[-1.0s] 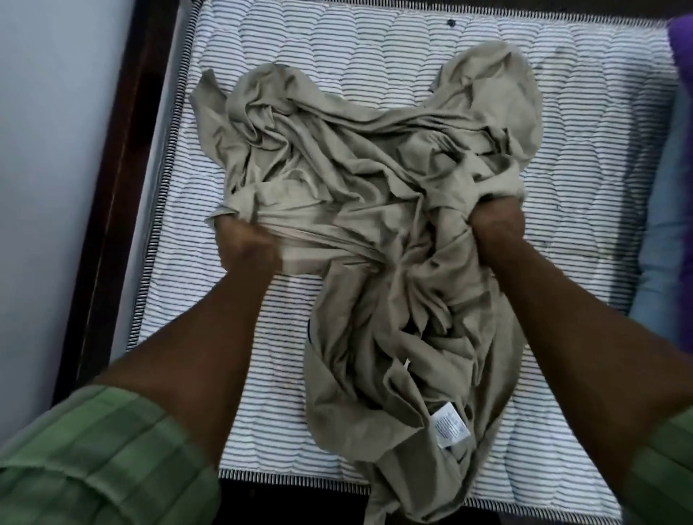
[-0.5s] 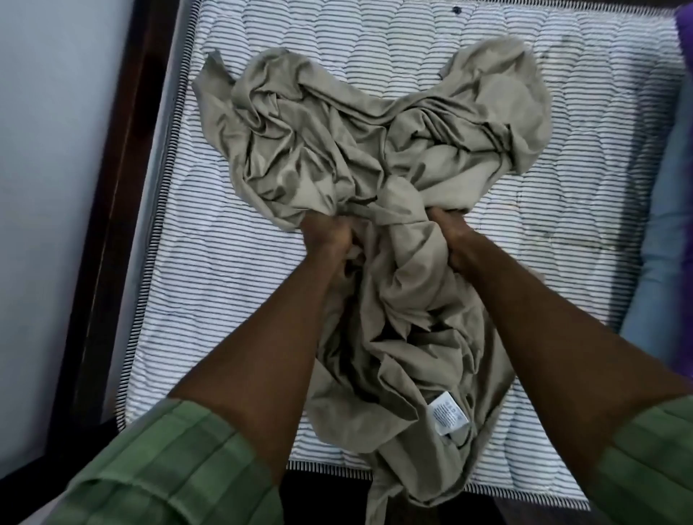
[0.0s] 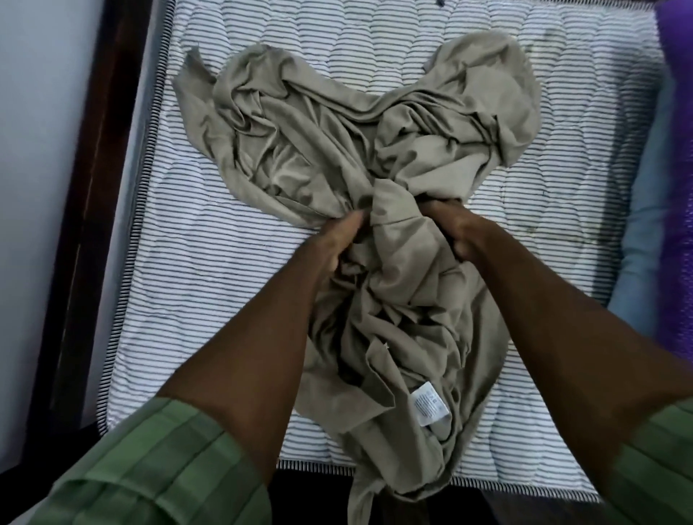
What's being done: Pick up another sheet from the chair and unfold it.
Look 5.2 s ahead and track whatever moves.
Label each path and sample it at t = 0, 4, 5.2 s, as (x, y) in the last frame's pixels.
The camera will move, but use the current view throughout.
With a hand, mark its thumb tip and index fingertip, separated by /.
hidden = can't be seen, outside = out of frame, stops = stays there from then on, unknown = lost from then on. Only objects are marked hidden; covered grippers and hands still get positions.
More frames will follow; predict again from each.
khaki bed sheet: (384, 222) (387, 242) (357, 253)
left hand: (377, 208)/(374, 229) (316, 208)/(337, 216) (215, 364)/(224, 376)
right hand: (399, 211)/(401, 211) (541, 235)/(539, 249) (351, 301)/(376, 281)

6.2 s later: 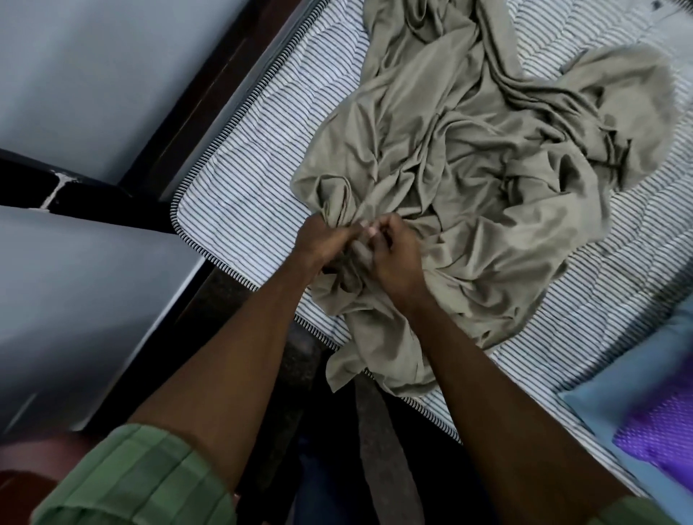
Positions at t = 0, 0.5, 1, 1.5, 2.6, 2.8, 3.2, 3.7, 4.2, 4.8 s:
khaki bed sheet: (466, 173) (474, 179) (488, 188) (474, 190) (458, 191) (458, 192) (461, 194) (459, 197) (435, 186) (382, 184)
left hand: (366, 221)/(350, 221) (387, 247)/(383, 252) (385, 274)/(395, 276) (304, 203)/(278, 196) (353, 248)/(337, 250) (273, 213)/(250, 213) (411, 284)/(385, 276) (339, 241)/(321, 229) (266, 218)/(252, 224) (210, 207)/(209, 213)
right hand: (376, 234)/(374, 237) (486, 299)/(468, 294) (424, 285)/(409, 284) (440, 300)/(450, 294) (403, 294)/(399, 288) (432, 310)/(436, 300) (396, 294)/(398, 293) (460, 326)/(509, 320) (309, 290)/(330, 282) (236, 224)/(232, 197)

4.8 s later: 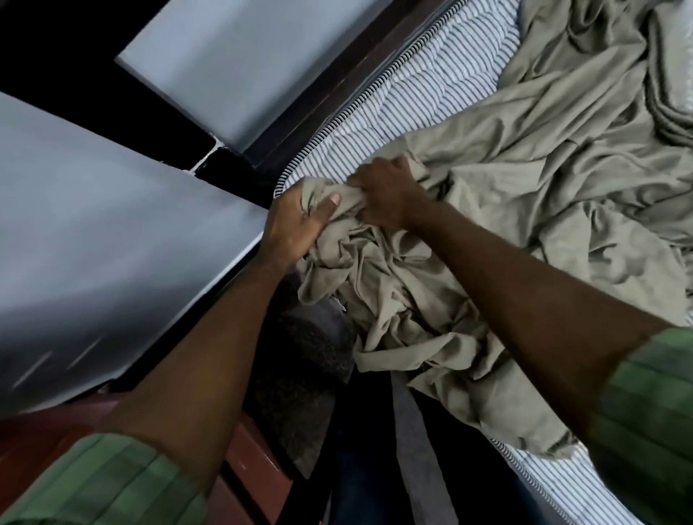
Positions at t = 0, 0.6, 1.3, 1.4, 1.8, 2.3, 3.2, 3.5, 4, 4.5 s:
khaki bed sheet: (536, 206) (499, 214) (507, 213) (512, 212) (490, 221) (483, 221) (543, 163) (552, 183) (540, 197) (540, 169)
left hand: (339, 195)/(328, 199) (331, 210)/(321, 204) (312, 251)/(311, 226) (292, 263)/(291, 243) (245, 229)/(248, 247) (298, 242)/(305, 224) (363, 194)/(321, 148) (424, 132)/(418, 116) (504, 122)/(484, 103) (483, 24)/outside
right hand: (357, 216)/(349, 184) (355, 282)/(357, 257) (344, 223)/(342, 219) (369, 183)/(363, 176) (323, 235)/(324, 207) (323, 201)/(320, 188) (446, 91)/(447, 71) (465, 169)/(478, 147) (507, 69)/(540, 54) outside

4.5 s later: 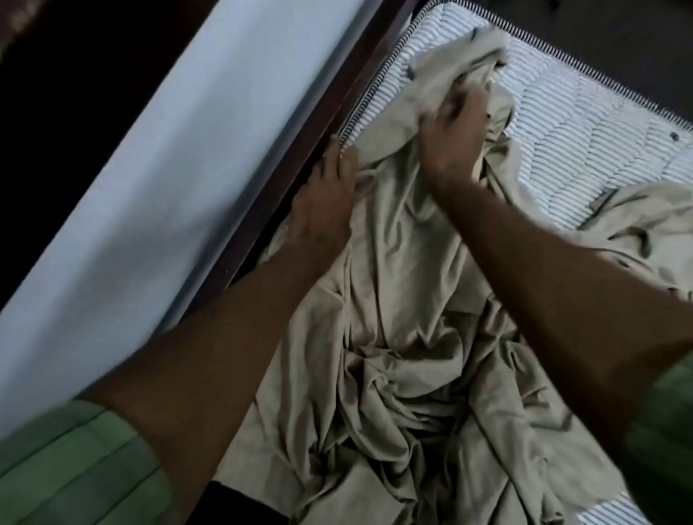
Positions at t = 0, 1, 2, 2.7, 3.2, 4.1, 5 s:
khaki bed sheet: (444, 336) (436, 337) (450, 303) (446, 304) (445, 294) (438, 281) (396, 236)
left hand: (341, 204)/(348, 153) (368, 195)/(375, 181) (418, 119)/(411, 60) (446, 102)/(423, 89) (443, 47)/outside (506, 196)/(502, 184) outside
right hand: (430, 111)/(445, 101) (412, 204)/(429, 204) (463, 112)/(481, 90) (483, 45)/outside outside (512, 198)/(518, 181) outside

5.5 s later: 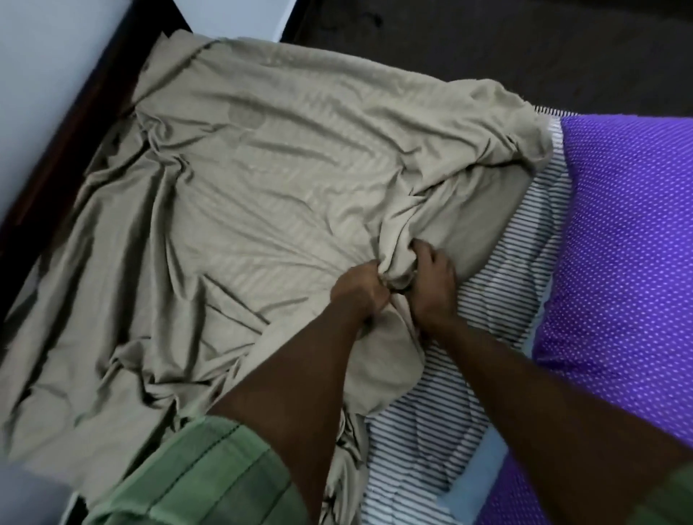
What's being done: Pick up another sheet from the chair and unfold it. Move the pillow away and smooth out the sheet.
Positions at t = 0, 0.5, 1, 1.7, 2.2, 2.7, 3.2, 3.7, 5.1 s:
khaki bed sheet: (271, 238) (267, 272) (281, 338) (280, 416) (248, 236) stops
stacked purple and blue pillows: (628, 292) (628, 292) (628, 292) (628, 292) (628, 292) (628, 292) (613, 364) (574, 359) outside
left hand: (387, 283)/(380, 271) (333, 343)/(318, 328) (372, 517)/(366, 501) outside outside outside outside/(624, 349) (640, 370)/(523, 315) outside
right hand: (402, 280)/(415, 246) (359, 341)/(360, 327) (383, 481)/(380, 461) outside outside outside outside outside outside

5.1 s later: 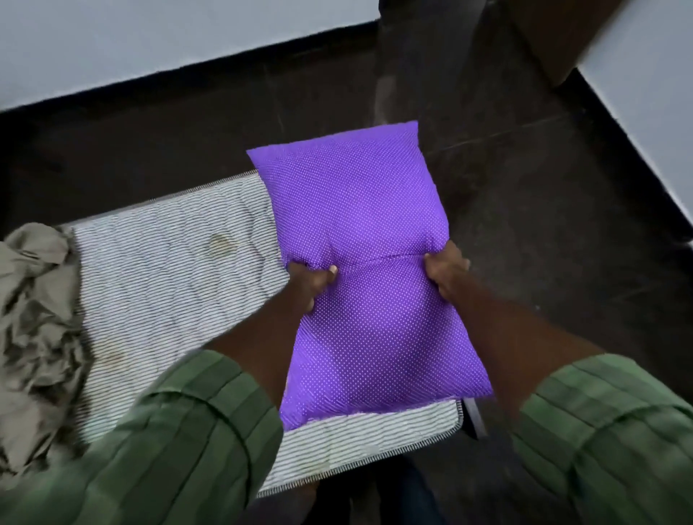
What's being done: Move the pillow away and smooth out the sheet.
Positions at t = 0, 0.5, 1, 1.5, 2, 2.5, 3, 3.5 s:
stacked purple and blue pillows: (368, 271) (366, 278) (356, 287) (362, 277) (379, 273) (342, 279) (327, 300) (304, 335)
left hand: (338, 271)/(312, 268) (329, 271)/(292, 273) (323, 298)/(309, 291) (329, 273)/(324, 285) (349, 271)/(338, 275) (305, 287)/(293, 288) (287, 290)/(260, 293) (208, 350)/(219, 346)
right hand: (431, 253)/(441, 245) (410, 272)/(431, 234) (372, 277)/(392, 254) (387, 260)/(427, 257) (399, 265)/(428, 262) (363, 260)/(395, 243) (343, 271)/(377, 236) (236, 360)/(248, 316)

